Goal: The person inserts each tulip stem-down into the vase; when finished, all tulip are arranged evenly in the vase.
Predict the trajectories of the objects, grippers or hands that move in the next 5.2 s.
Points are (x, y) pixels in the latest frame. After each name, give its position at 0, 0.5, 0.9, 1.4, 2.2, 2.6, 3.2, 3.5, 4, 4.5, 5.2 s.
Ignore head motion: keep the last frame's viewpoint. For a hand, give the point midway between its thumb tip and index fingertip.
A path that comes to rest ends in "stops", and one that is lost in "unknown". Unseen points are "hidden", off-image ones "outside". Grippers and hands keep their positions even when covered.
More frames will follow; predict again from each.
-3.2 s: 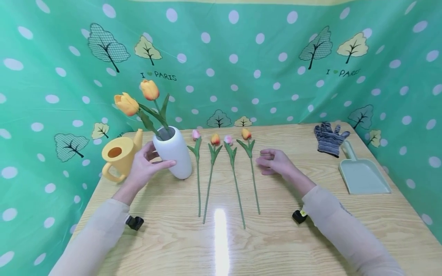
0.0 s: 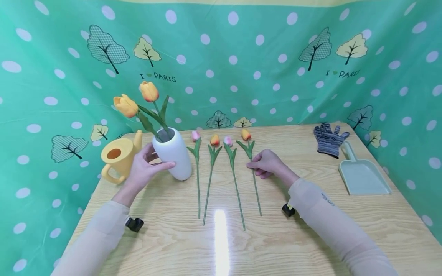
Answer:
orange tulip with green stem: (251, 163) (253, 165) (256, 167) (259, 165) (265, 164) (267, 161) (263, 147) (264, 141) (262, 127) (251, 117) (237, 114)
right hand: (248, 166) (250, 166) (253, 165) (256, 166) (262, 166) (264, 164) (262, 150) (257, 144) (252, 128) (238, 118) (224, 117)

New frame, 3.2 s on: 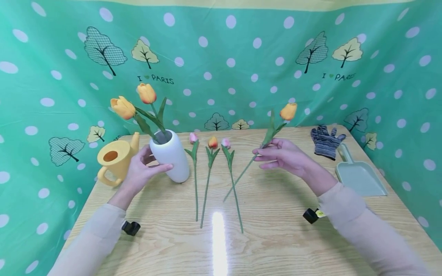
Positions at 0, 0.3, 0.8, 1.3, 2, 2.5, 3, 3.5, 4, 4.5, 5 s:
orange tulip with green stem: (260, 149) (261, 143) (259, 129) (248, 119) (234, 117) (225, 119) (212, 118) (194, 119) (175, 118) (159, 122) (155, 127)
right hand: (259, 152) (255, 146) (249, 130) (235, 121) (221, 119) (214, 120) (199, 120) (181, 124) (168, 124) (156, 128) (152, 127)

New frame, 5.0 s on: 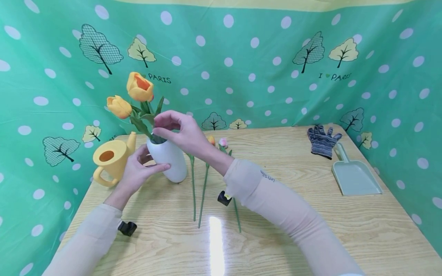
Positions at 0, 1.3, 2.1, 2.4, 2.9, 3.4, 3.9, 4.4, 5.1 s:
orange tulip with green stem: (152, 126) (149, 139) stops
right hand: (149, 126) (146, 132) (158, 124) (180, 116) (213, 130) (228, 149) (235, 163) (237, 168) (231, 172)

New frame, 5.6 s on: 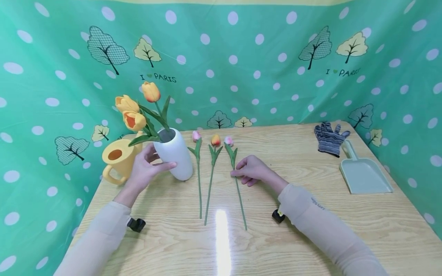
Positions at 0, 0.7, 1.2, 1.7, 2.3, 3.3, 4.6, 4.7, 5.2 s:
pink tulip with green stem: (235, 171) (235, 171) (236, 171) (238, 171) (238, 169) (239, 170) (250, 153) (251, 151) (255, 150)
right hand: (231, 172) (232, 175) (233, 176) (234, 174) (234, 173) (235, 173) (247, 153) (248, 153) (251, 154)

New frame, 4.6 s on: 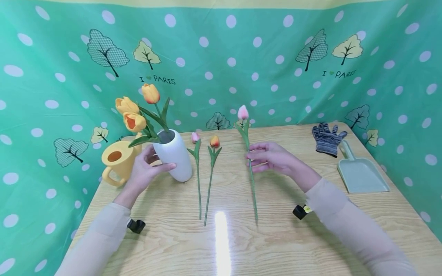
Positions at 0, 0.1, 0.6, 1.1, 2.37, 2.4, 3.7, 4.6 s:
pink tulip with green stem: (249, 153) (250, 152) (254, 150) (258, 148) (261, 121) (259, 120) (228, 109) (205, 110)
right hand: (246, 153) (247, 153) (250, 155) (253, 154) (247, 124) (247, 123) (214, 114) (192, 114)

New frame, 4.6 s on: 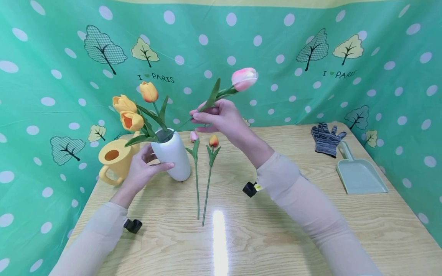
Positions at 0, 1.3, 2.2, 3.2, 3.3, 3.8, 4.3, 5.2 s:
pink tulip with green stem: (204, 110) (172, 116) (167, 131) stops
right hand: (191, 113) (168, 118) (170, 126) (200, 136) (204, 139) (213, 154) (213, 164) (205, 172)

